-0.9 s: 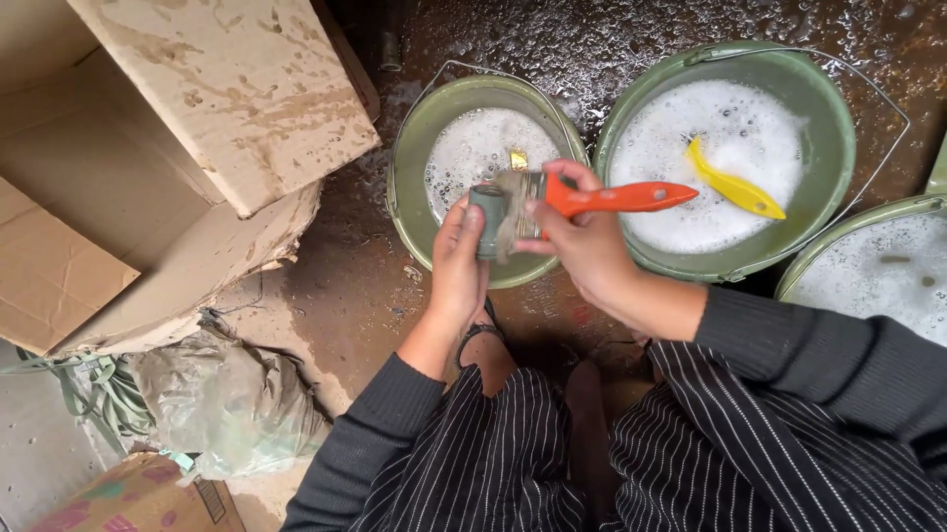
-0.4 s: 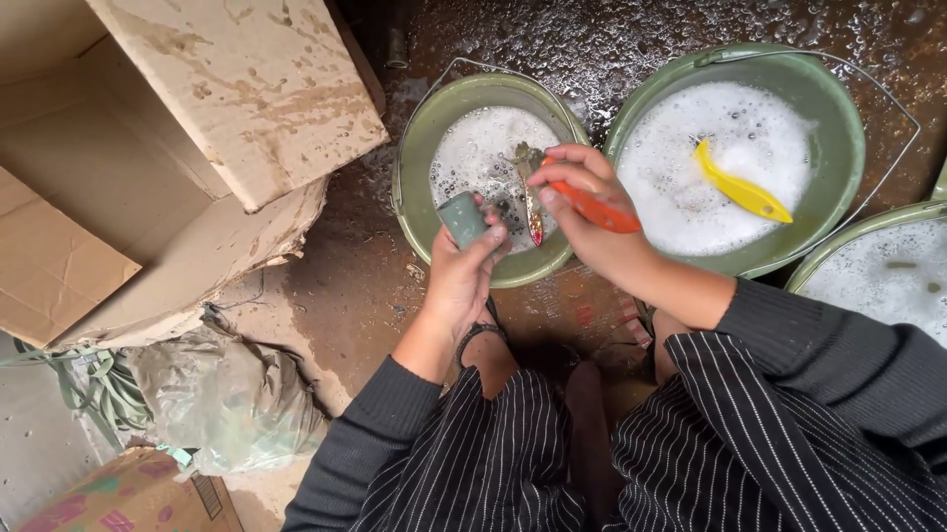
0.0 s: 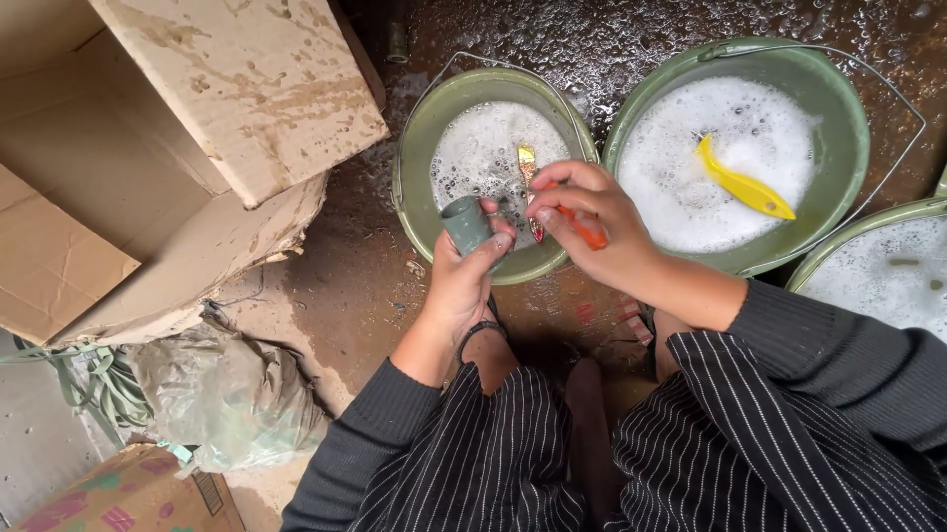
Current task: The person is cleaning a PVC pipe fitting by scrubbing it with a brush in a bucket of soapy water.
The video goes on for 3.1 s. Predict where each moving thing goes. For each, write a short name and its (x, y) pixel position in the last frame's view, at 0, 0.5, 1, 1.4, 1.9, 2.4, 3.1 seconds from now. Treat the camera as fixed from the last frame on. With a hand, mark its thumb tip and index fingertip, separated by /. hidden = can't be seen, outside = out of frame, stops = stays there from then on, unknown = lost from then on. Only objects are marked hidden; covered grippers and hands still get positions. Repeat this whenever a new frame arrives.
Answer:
gray PVC pipe fitting: (471, 229) (472, 235) (477, 236) (477, 239) (463, 231) (464, 245) (497, 253)
orange-handled paintbrush: (570, 220) (566, 250) (570, 254) (564, 263) (555, 255) (597, 273) (614, 259)
left hand: (509, 239)/(493, 207) (502, 246)/(494, 218) (505, 248)/(504, 228) (505, 248)/(502, 226) (496, 237)/(487, 211) (516, 284)/(498, 232) (474, 233)/(499, 226)
right hand: (540, 211)/(529, 212) (532, 254)/(556, 248) (520, 263)/(545, 264) (512, 280)/(547, 276) (517, 255)/(540, 257) (550, 260)/(586, 286) (555, 255)/(597, 277)

